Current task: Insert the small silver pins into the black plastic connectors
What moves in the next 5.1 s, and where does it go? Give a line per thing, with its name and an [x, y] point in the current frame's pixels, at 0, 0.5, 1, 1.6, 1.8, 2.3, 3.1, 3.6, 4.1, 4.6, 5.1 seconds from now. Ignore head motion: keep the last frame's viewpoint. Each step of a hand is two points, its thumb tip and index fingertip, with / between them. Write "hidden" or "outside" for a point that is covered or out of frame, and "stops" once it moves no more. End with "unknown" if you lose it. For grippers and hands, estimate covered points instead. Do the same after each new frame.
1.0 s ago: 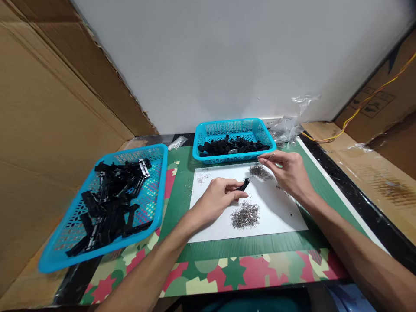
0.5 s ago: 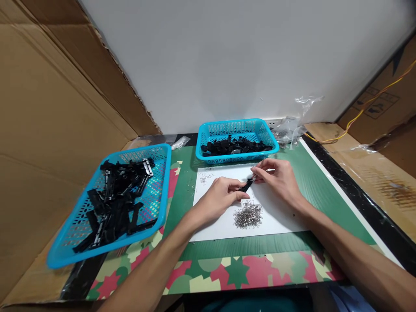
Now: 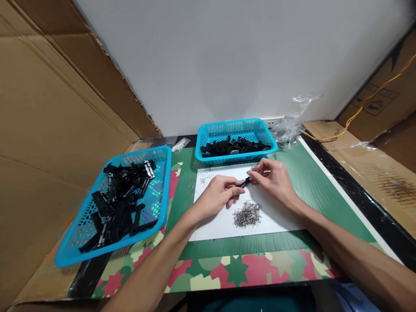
black plastic connector: [245, 183] [236, 173] [238, 169] [238, 166] [236, 166] [237, 166] [241, 174] [242, 176] [245, 176] [247, 182] [251, 188]
left hand: [246, 192]/[247, 194] [242, 175]/[241, 174] [242, 176]/[235, 167] [244, 177]/[238, 164] [244, 177]/[237, 163] [243, 178]/[238, 164] [239, 183]/[242, 175] [236, 184]/[242, 175] [239, 187]/[249, 176] [246, 187]/[246, 179] [248, 195]/[249, 190]
right hand: [248, 172]/[254, 176] [253, 193]/[252, 191] [254, 193]/[252, 194] [253, 194]/[252, 194] [253, 194]/[251, 194] [250, 184]/[253, 187] [250, 183]/[248, 185] [249, 185]/[246, 188] [249, 186]/[246, 187] [251, 182]/[251, 185] [259, 171]/[248, 173]

